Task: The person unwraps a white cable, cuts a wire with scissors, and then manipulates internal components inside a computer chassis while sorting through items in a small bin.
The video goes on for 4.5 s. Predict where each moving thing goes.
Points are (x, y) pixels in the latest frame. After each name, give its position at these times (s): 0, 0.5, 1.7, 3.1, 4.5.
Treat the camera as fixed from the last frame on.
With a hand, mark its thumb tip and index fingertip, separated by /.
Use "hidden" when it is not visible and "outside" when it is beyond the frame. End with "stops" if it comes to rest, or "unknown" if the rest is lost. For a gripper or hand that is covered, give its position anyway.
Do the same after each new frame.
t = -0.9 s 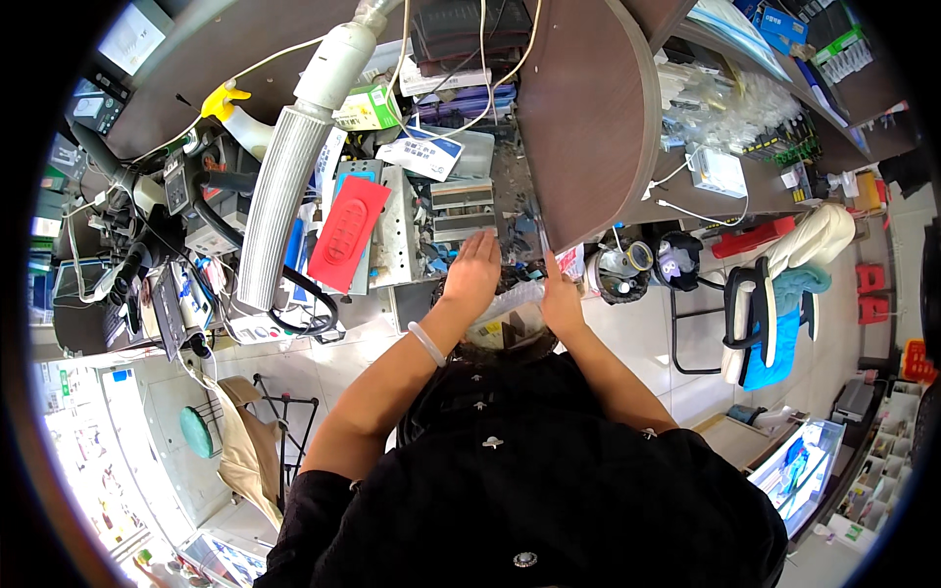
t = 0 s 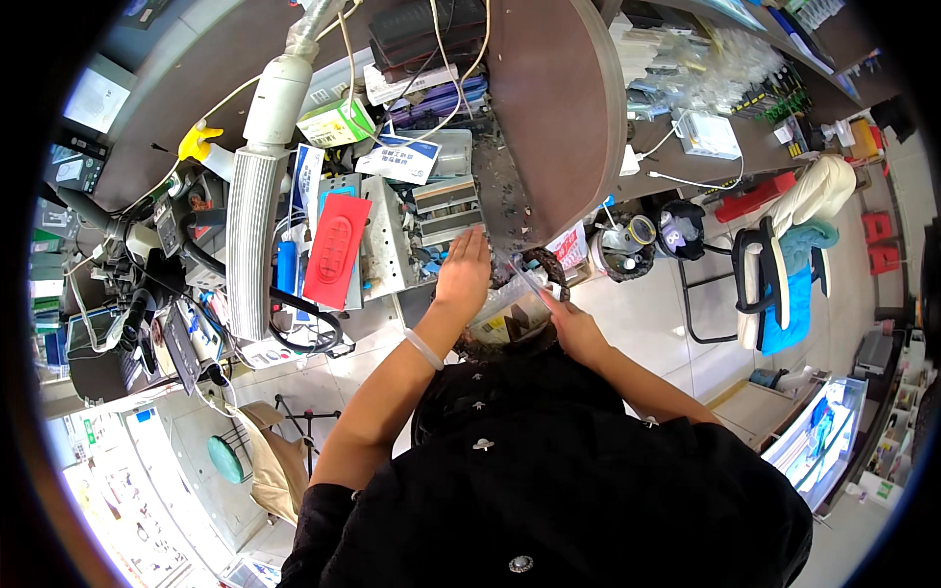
thin flat gray scraper: (526, 278) (542, 270) (552, 274) (526, 215) (523, 249)
right hand: (554, 317)/(544, 289) (564, 316)/(558, 281) (562, 323)/(557, 295) (536, 255)/(533, 224) (544, 279)/(535, 252)

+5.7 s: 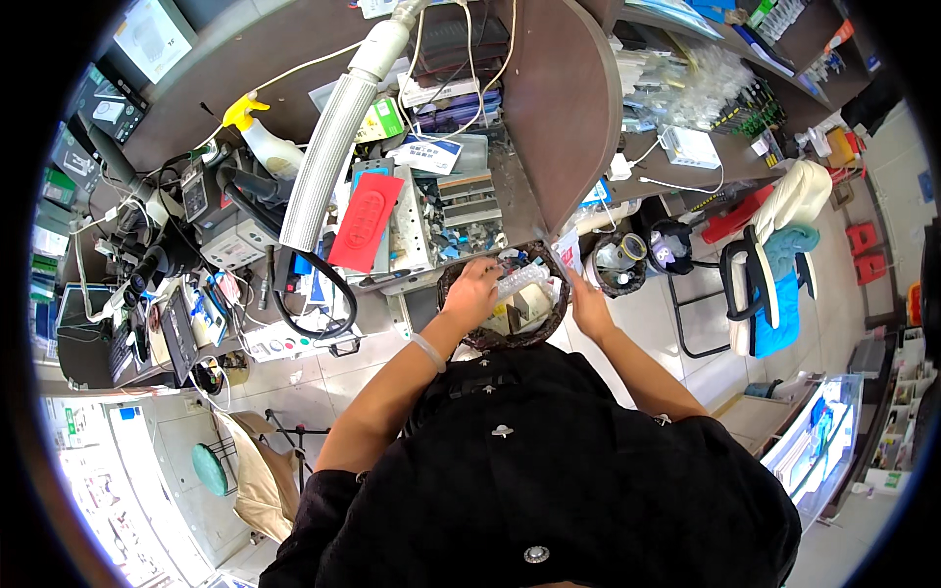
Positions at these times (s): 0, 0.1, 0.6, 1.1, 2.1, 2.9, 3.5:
thin flat gray scraper: (559, 263) (550, 281) (543, 216) (522, 169) (510, 171) (534, 212) (551, 262)
left hand: (492, 290)/(499, 274) (490, 294)/(496, 276) (493, 289)/(495, 270) (494, 277)/(495, 260) (492, 274)/(490, 258) (486, 280)/(485, 265) (503, 190)/(503, 191)
right hand: (575, 295)/(571, 272) (571, 305)/(565, 282) (557, 263)/(558, 236) (534, 211)/(531, 181) (529, 201)/(521, 180) (558, 248)/(551, 223) (569, 300)/(565, 274)

